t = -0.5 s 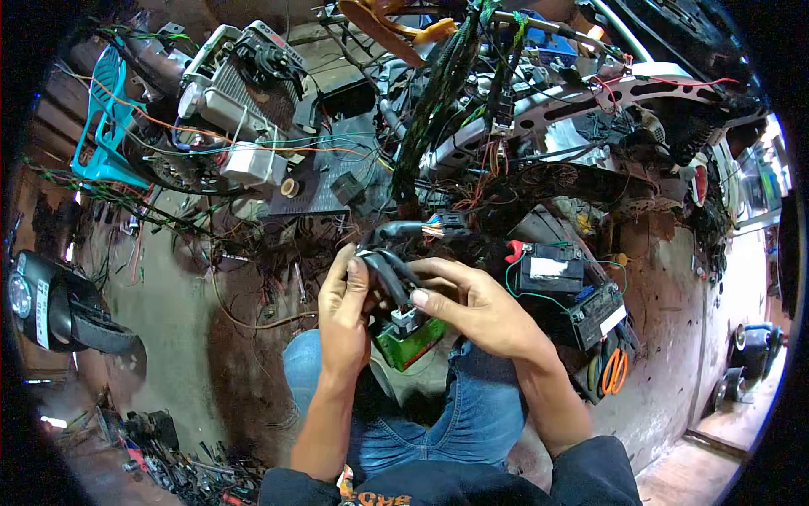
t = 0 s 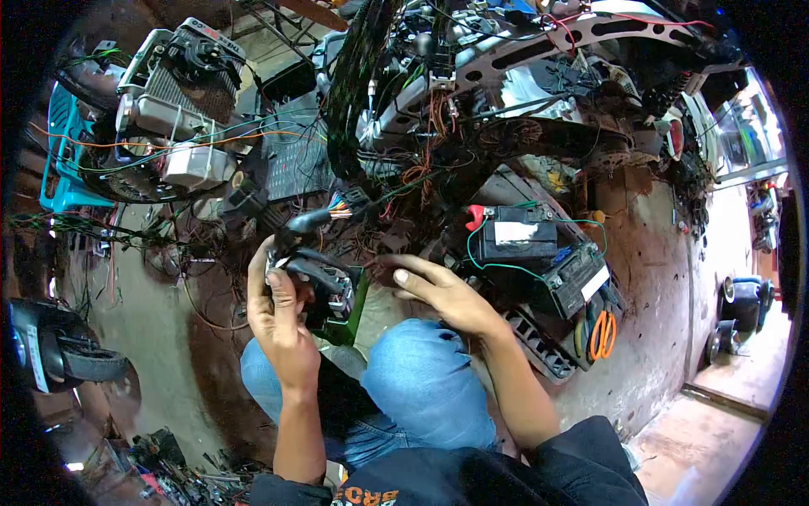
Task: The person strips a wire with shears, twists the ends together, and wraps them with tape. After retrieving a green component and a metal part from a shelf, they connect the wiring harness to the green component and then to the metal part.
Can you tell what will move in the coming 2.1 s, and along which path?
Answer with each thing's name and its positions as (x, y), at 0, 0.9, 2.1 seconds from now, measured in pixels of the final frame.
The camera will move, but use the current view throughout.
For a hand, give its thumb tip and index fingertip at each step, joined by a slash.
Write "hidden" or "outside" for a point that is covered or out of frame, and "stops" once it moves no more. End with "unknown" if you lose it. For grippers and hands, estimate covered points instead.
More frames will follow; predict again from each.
green component with attached black cable: (336, 301) (288, 327) (351, 287)
multicolored wiring harness branch with connector: (417, 177) (402, 206) (389, 238)
left hand: (274, 267)/(277, 238) (231, 303)/(234, 275) (369, 299)/(347, 268)
right hand: (398, 275)/(386, 264) (380, 225)/(405, 212) (380, 282)/(402, 256)

